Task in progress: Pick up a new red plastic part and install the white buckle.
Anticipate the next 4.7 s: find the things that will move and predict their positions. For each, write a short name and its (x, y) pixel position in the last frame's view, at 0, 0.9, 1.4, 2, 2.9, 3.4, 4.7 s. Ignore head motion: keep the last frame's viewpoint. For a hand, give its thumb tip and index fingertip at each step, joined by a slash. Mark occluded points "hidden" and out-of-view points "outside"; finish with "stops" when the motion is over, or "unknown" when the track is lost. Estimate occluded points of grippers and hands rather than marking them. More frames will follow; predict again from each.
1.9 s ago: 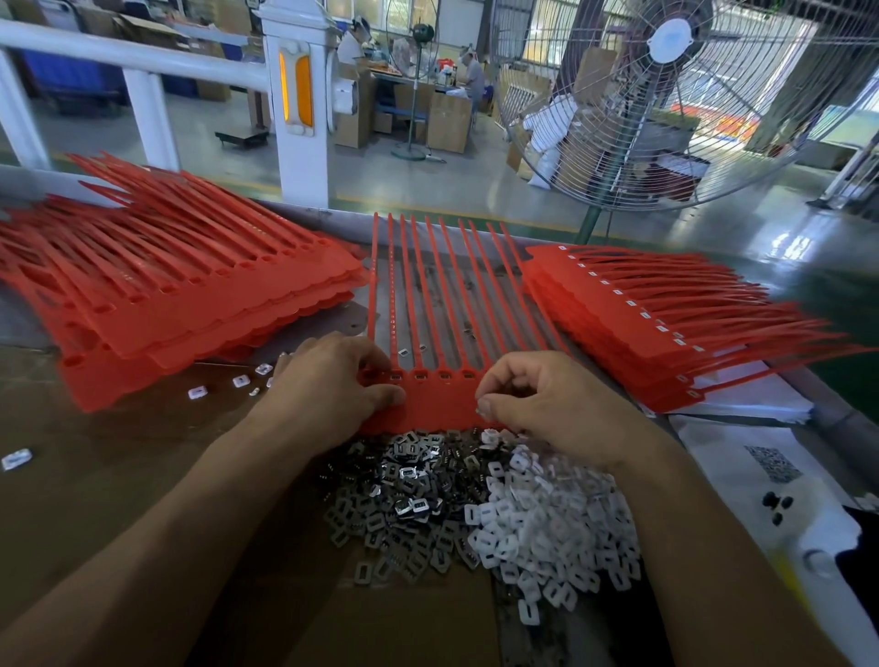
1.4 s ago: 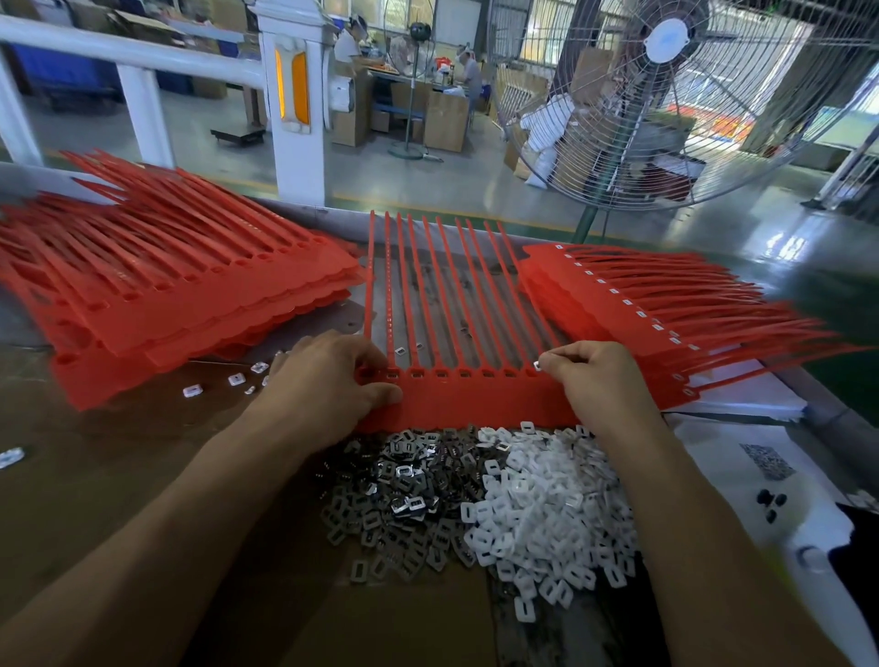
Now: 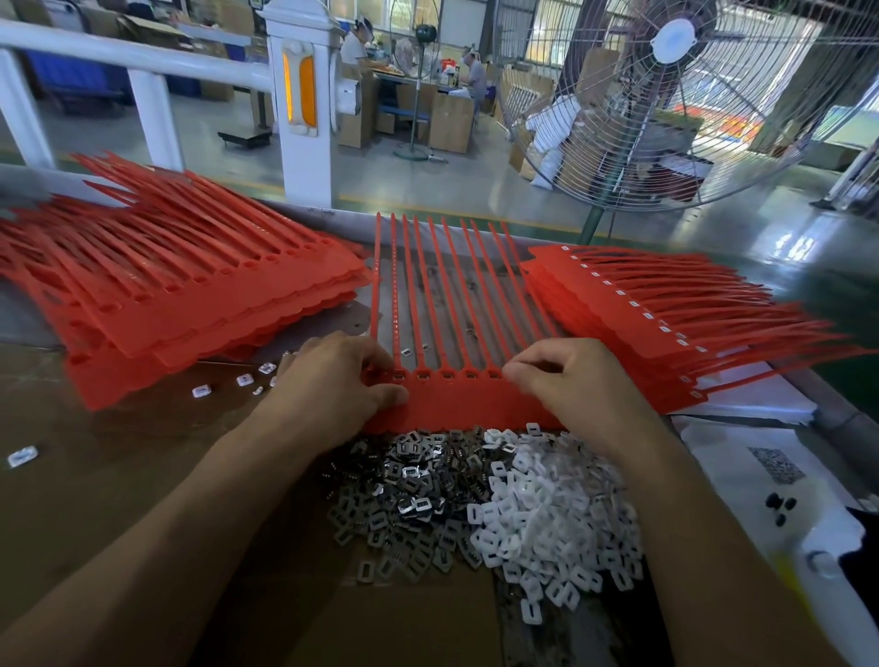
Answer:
small metal clip: hidden hidden (561, 353) (558, 369) (559, 375) (560, 372) hidden
right hand: (504, 365)/(502, 375) (454, 415)/(462, 413) (568, 353)/(560, 346) (564, 366)/(554, 357) (570, 373)/(557, 368) (572, 372)/(556, 369) (481, 371)/(474, 374)

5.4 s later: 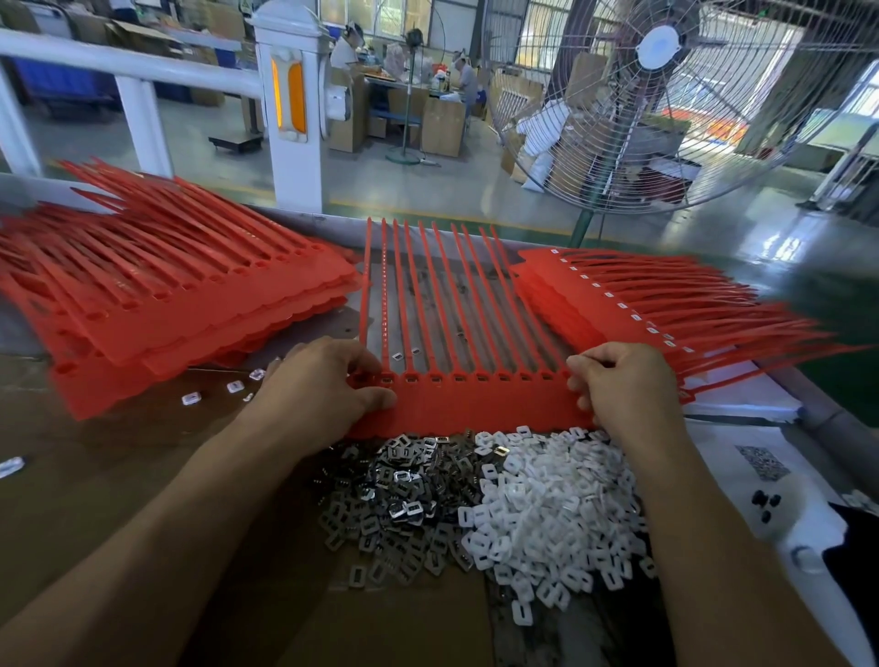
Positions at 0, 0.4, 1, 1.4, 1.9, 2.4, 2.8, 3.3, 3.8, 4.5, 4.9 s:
white buckle: hidden hidden hidden hidden hidden hidden hidden hidden hidden (487, 397) (449, 370)
left hand: (397, 389)/(383, 365) (397, 389)/(383, 364) (397, 389)/(383, 365) (398, 388)/(384, 364) (397, 389)/(383, 364) (398, 390)/(384, 365) (397, 389)/(382, 363) (398, 388)/(384, 364) (405, 381)/(385, 359) (422, 363)/(420, 360) (457, 394)/(436, 375)
right hand: (575, 359)/(568, 369) (571, 364)/(566, 376) (565, 366)/(562, 372) (568, 364)/(565, 372) (571, 360)/(566, 376) (564, 360)/(565, 377) (530, 408)/(551, 415) (509, 471)/(506, 448) (502, 421)/(505, 429) (488, 389)/(487, 401) (453, 366)/(452, 380)

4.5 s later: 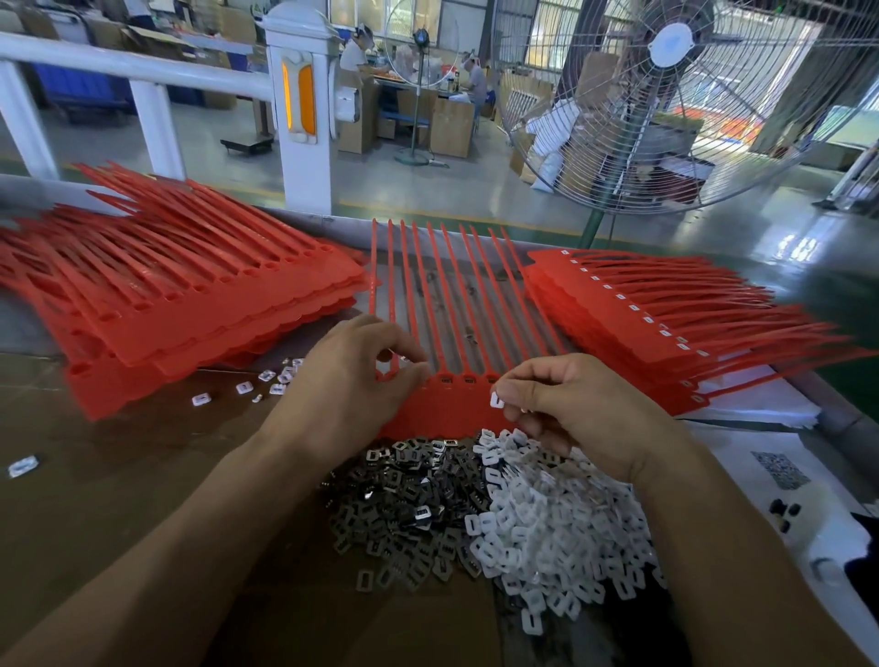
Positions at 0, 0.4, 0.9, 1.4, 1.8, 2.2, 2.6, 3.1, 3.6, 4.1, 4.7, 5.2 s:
white buckle: (496, 400) (458, 372) (446, 374) (344, 358) (358, 367) (371, 376) hidden hidden hidden hidden hidden hidden
left hand: (430, 366)/(429, 362) (466, 398)/(445, 378) (457, 387)/(450, 372) (374, 354)/(368, 355) (380, 376)/(375, 373) (374, 346)/(367, 357) (380, 360)/(374, 382) (379, 363)/(369, 389) (380, 366)/(380, 390) (380, 370)/(377, 394) (417, 350)/(418, 351) (455, 375)/(451, 367)
right hand: (497, 392)/(496, 405) (462, 369)/(460, 383) (453, 373)/(457, 388) (493, 386)/(474, 369) (485, 374)/(475, 363) (483, 369)/(471, 362) (476, 370)/(465, 363) (476, 370)/(464, 363) (477, 367)/(464, 362) (470, 370)/(461, 358) (470, 363)/(458, 362) (458, 361)/(451, 377)

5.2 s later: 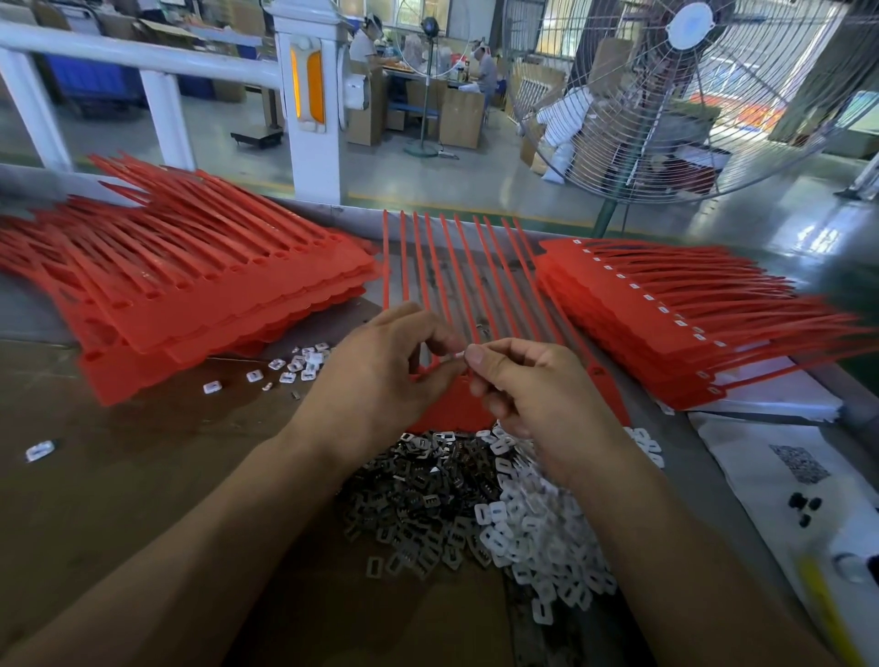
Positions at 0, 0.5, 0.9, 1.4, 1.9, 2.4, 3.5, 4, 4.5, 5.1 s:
white buckle: (460, 355) (418, 364) (415, 369) hidden hidden hidden hidden hidden (421, 363) (421, 363)
white buckle: hidden hidden (510, 361) (494, 355) (492, 352) (496, 347) (470, 362) (469, 356) (438, 368) (439, 371)
left hand: (465, 364)/(461, 356) (421, 360)/(415, 354) (417, 363)/(413, 358) (412, 368)/(418, 362) (401, 369)/(427, 367) (392, 371)/(423, 370) (465, 362)/(466, 359) (473, 367)/(467, 349) (444, 362)/(437, 358) (441, 369)/(445, 354)
right hand: (468, 350)/(461, 367) (514, 386)/(483, 350) (514, 389)/(482, 350) (498, 363)/(482, 341) (500, 348)/(490, 339) (496, 350)/(488, 340) (473, 356)/(460, 361) (477, 344)/(467, 368) (520, 390)/(494, 343) (505, 349)/(507, 331)

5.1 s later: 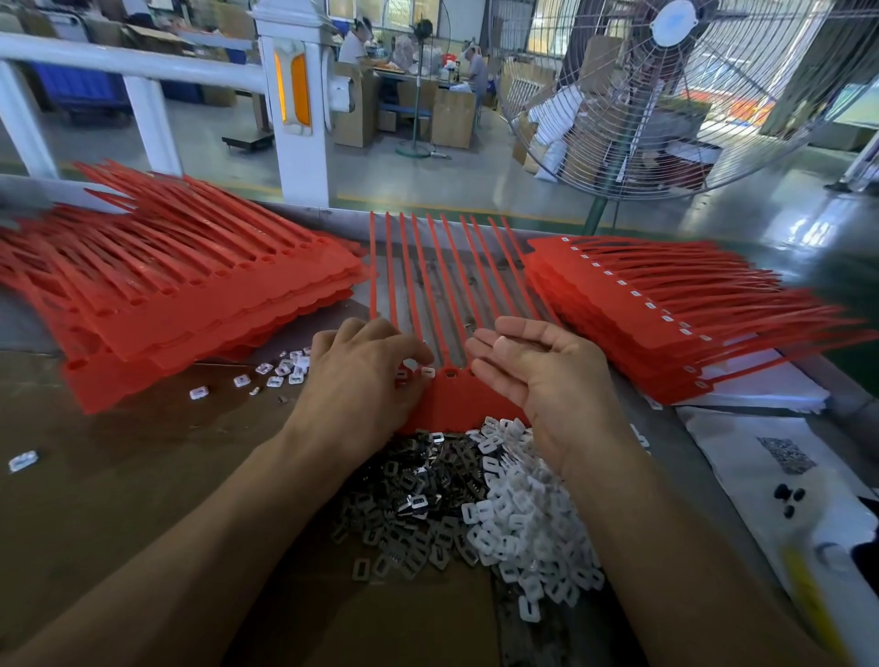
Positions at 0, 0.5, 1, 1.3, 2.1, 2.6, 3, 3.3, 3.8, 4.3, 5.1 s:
white buckle: hidden hidden hidden hidden (485, 356) (463, 368) (448, 372) (444, 374) hidden hidden (447, 378)
left hand: (429, 369)/(433, 353) (434, 369)/(431, 364) (433, 377)/(439, 370) (432, 382)/(442, 369) (383, 362)/(411, 366) (384, 375)/(409, 374) (381, 374)/(411, 378) stops
right hand: (492, 348)/(493, 329) (496, 342)/(485, 331) (492, 348)/(482, 337) (492, 346)/(481, 335) (488, 354)/(482, 345) (468, 359)/(456, 357) (451, 359)/(444, 356) (447, 360)/(440, 359) (459, 375)/(437, 365) (465, 388)/(436, 368) (476, 401)/(459, 397)

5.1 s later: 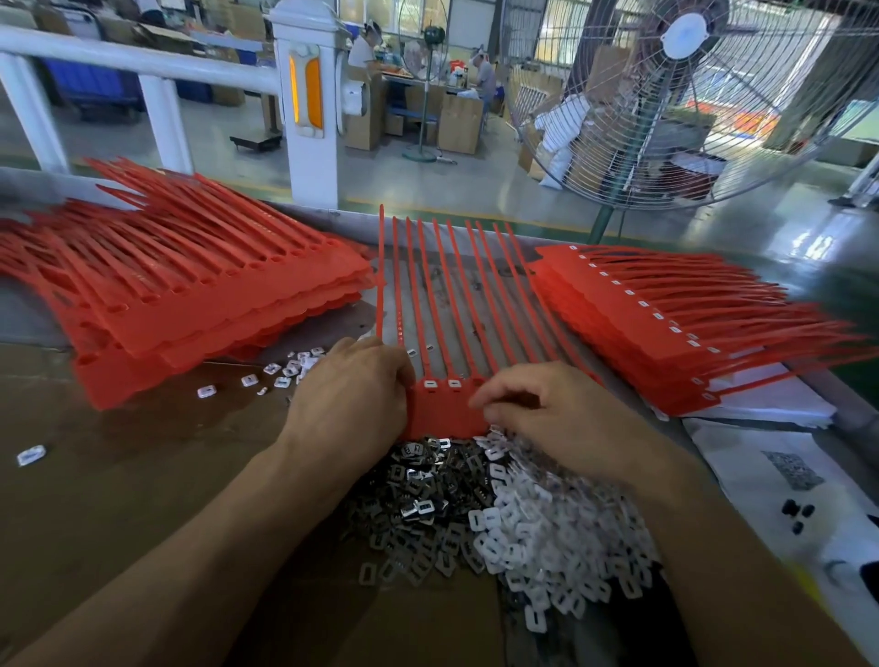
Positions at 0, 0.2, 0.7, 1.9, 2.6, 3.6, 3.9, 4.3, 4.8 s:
white buckle: hidden hidden (490, 433) (477, 380) stops
white buckle: hidden hidden hidden hidden hidden hidden (488, 434) (498, 409) (509, 380)
left hand: (390, 372)/(413, 378) (393, 373)/(415, 377) (395, 372)/(415, 377) (400, 371)/(414, 378) (405, 371)/(414, 378) stops
right hand: (483, 407)/(466, 403) (485, 442)/(484, 432) (489, 427)/(493, 425) (478, 374)/(470, 366) (490, 382)/(478, 362) (497, 397)/(474, 376) (488, 425)/(491, 422) (493, 412)/(493, 420) (509, 378)/(500, 367)

